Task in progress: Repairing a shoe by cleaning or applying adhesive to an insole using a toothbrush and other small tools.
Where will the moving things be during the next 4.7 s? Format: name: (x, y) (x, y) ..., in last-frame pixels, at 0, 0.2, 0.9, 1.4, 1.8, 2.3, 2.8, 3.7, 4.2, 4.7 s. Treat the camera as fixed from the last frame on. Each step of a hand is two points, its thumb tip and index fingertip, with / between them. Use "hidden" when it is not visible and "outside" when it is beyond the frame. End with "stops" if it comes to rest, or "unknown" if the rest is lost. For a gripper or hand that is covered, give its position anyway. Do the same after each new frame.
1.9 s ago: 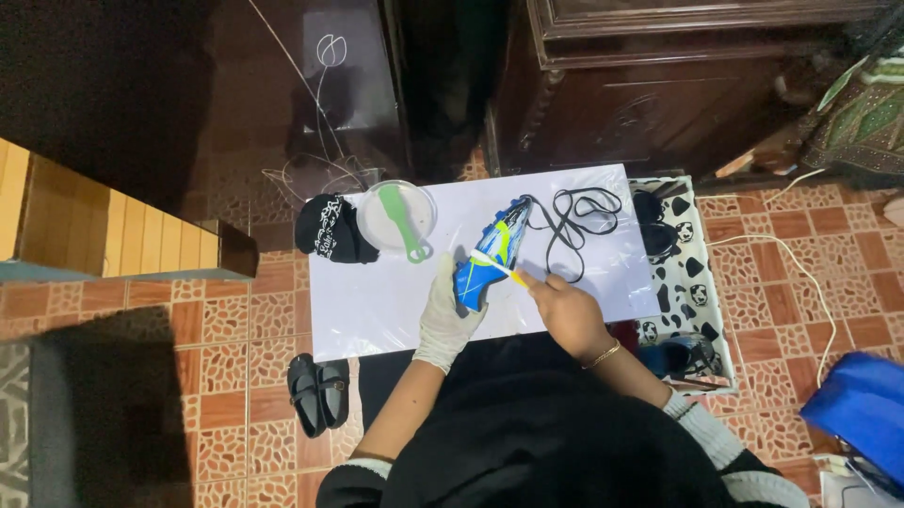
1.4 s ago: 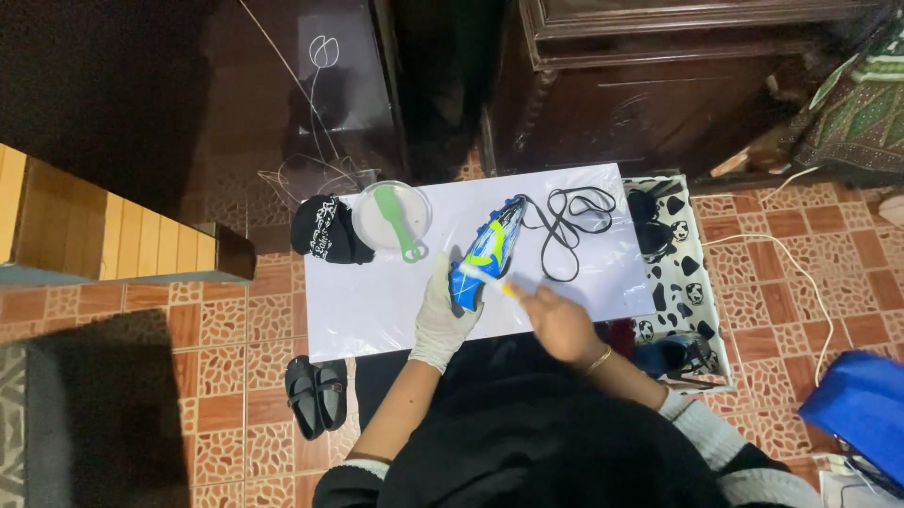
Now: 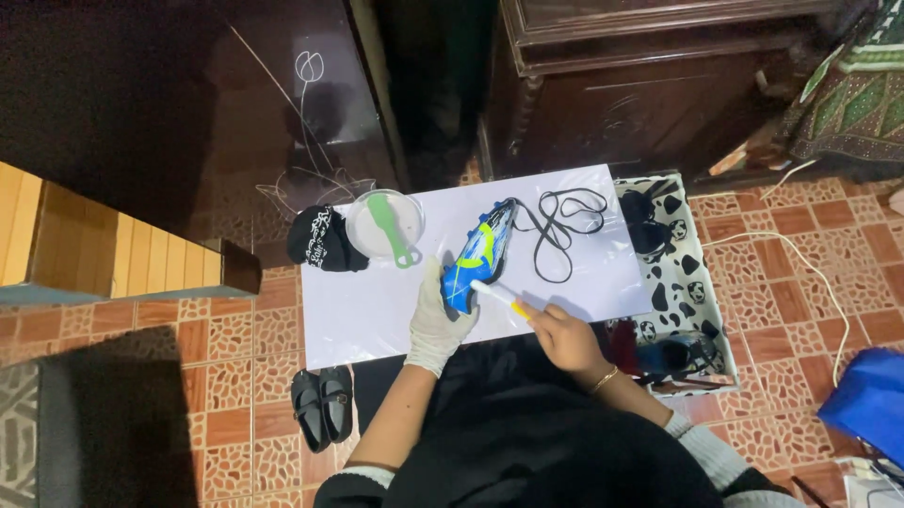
white and yellow toothbrush: (516, 305) (517, 285) (497, 285) (502, 285) (510, 282) (534, 260) (501, 288) (531, 252) (508, 292) (528, 276)
right hand: (531, 321)/(518, 303) (529, 302)/(522, 291) (516, 297)/(500, 280) (519, 298)/(505, 279) (523, 296)/(522, 291) (538, 276)/(539, 270) (512, 300)/(509, 291) (542, 268)/(535, 247) (523, 309)/(512, 287) (537, 292)/(529, 271)

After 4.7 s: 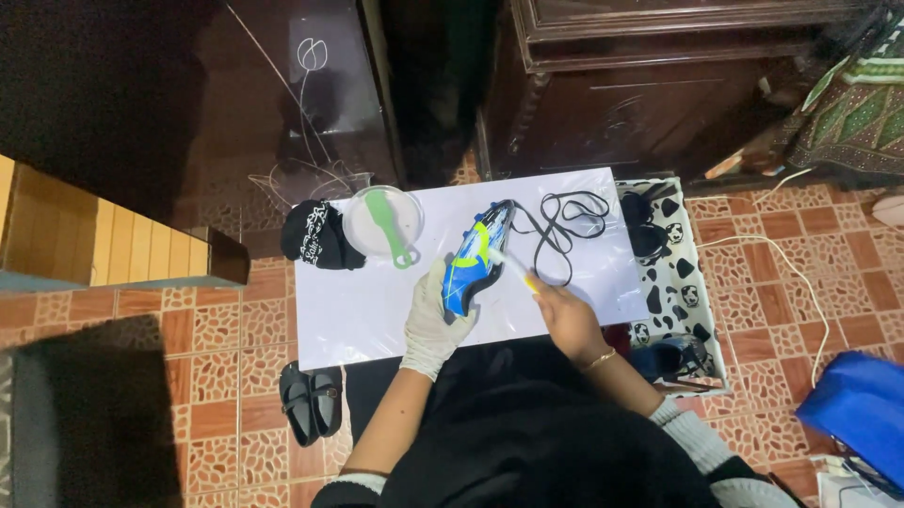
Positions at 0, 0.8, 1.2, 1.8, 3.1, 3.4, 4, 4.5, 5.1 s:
blue and neon green soccer shoe: (476, 258) (478, 259) (477, 260) (474, 261) (443, 299) (440, 301) (465, 227) (464, 235) (464, 235)
white and yellow toothbrush: (527, 279) (507, 286) (516, 269) (543, 241) (606, 242) (569, 260) (554, 277) (553, 284) (572, 312)
black shoelace: (562, 226) (562, 226) (562, 226) (562, 226) (576, 220) (576, 224) (575, 228) (574, 235) (553, 273)
left hand: (477, 310)/(438, 260) (477, 313)/(441, 263) (475, 313)/(440, 263) (471, 314)/(433, 264) (402, 321)/(404, 297) (397, 321)/(395, 298) (444, 247)/(426, 217) (448, 305)/(413, 259) (492, 278)/(493, 267)
right hand: (536, 296)/(528, 274) (518, 298)/(511, 284) (523, 282)/(518, 263) (546, 258)/(539, 235) (612, 250)/(600, 235) (579, 271)/(566, 257) (570, 294)/(558, 277) (575, 301)/(559, 286) (600, 329)/(576, 312)

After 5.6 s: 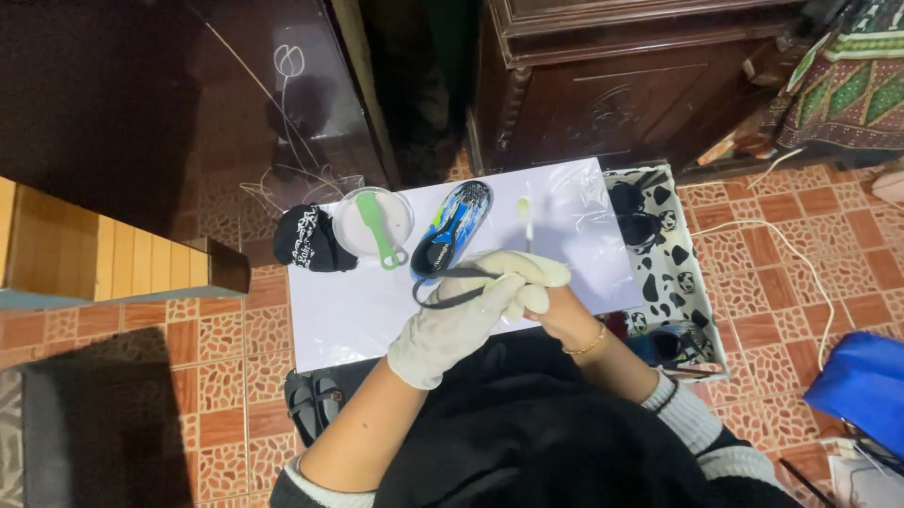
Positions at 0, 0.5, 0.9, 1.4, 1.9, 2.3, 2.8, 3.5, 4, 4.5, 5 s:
white and yellow toothbrush: (528, 243) (618, 230) (573, 234) (722, 139) (608, 207) (512, 223) (414, 210) (430, 217) (445, 211) (511, 308) (544, 267)
black shoelace: (459, 294) (489, 270) (506, 287) (557, 250) (505, 262) (472, 267) (456, 280) (458, 281) (460, 280) (468, 276) (461, 281)
left hand: (515, 287)/(539, 285) (346, 301)/(345, 276) (482, 342)/(434, 245) (468, 326)/(470, 317) (391, 319)/(398, 284) (419, 311)/(419, 284) (417, 310)/(421, 285) (417, 310)/(419, 293) (416, 309)/(420, 288) (417, 312)/(420, 306) (419, 317)/(415, 331)
right hand: (519, 296)/(523, 263) (572, 257)/(569, 252) (546, 272)/(545, 272) (682, 184)/(679, 189) (593, 218)/(594, 221) (517, 241)/(516, 209) (440, 214)/(421, 207) (453, 218)/(441, 215) (468, 226)/(460, 209) (526, 330)/(512, 306) (554, 289)/(545, 264)

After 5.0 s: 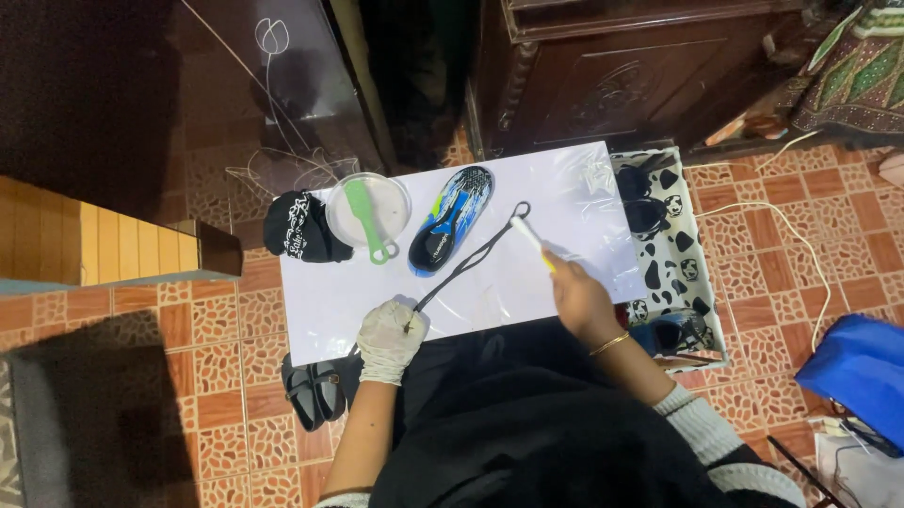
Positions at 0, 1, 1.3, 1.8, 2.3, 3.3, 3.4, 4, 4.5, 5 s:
white and yellow toothbrush: (544, 254) (548, 240) (535, 255) (524, 267) (517, 264) (514, 273) (530, 256) (566, 228) (516, 265) (501, 274)
right hand: (554, 277)/(545, 251) (557, 255)/(546, 232) (548, 275)/(534, 250) (541, 285)/(524, 262) (531, 280)/(518, 258) (530, 291)/(515, 265) (543, 275)/(531, 252) (575, 243)/(567, 221) (536, 283)/(517, 255) (518, 289)/(499, 265)

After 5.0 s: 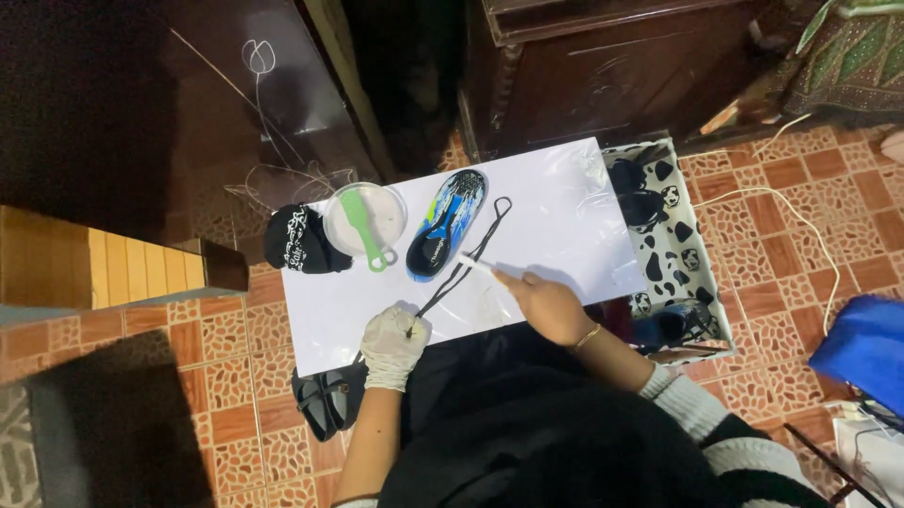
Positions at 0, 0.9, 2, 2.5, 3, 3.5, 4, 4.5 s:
white and yellow toothbrush: (499, 275) (414, 209) (424, 213) (518, 238) (506, 276) (497, 277) (494, 270) (491, 283)
left hand: (417, 318)/(413, 334) (422, 317)/(417, 321) (422, 315)/(419, 316) (417, 314)/(412, 326) stops
right hand: (517, 289)/(497, 266) (443, 219)/(425, 210) (458, 219)/(433, 213) (529, 263)/(523, 238) (524, 290)/(504, 269) (516, 292)/(495, 269) (512, 287)/(492, 266) (512, 300)/(488, 273)

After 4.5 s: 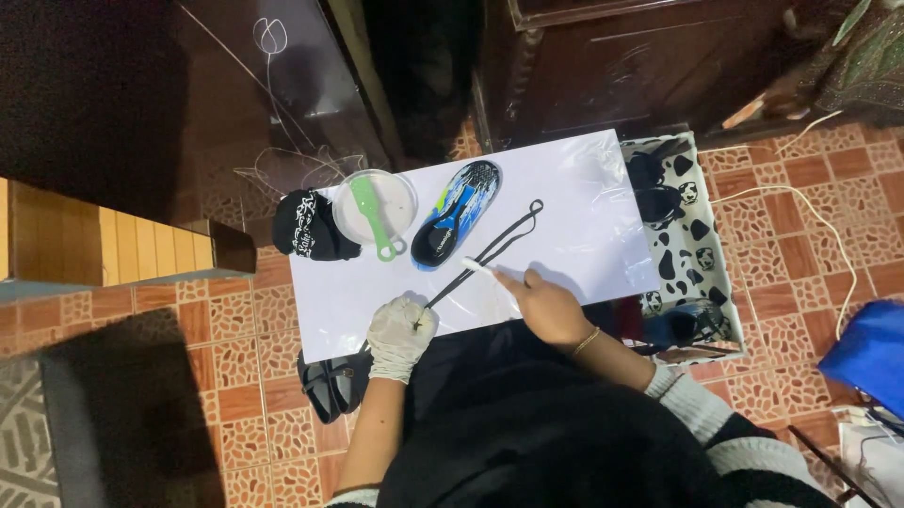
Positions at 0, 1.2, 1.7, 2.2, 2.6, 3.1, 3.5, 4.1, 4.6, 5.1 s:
white and yellow toothbrush: (500, 278) (521, 255) (512, 262) (501, 277) (511, 262) (520, 250) (543, 242) (564, 254) (604, 241) (619, 236)
black shoelace: (458, 281) (460, 276) (459, 277) (457, 281) (458, 276) (459, 275) (457, 275) (479, 255) (527, 198) (608, 170)
left hand: (424, 308)/(417, 325) (424, 306)/(424, 313) (424, 307)/(422, 314) (425, 308)/(421, 315) (427, 306)/(421, 314) (426, 305)/(418, 318) (445, 317)/(421, 295) (481, 252)/(475, 257) (520, 204)/(519, 206) (580, 165)/(601, 132)
right hand: (520, 296)/(497, 268) (540, 271)/(521, 246) (537, 280)/(510, 253) (528, 295)/(501, 266) (537, 282)/(514, 255) (541, 270)/(521, 243) (552, 258)/(541, 233) (569, 268)/(564, 242) (607, 255)/(603, 225) (621, 260)/(618, 231)

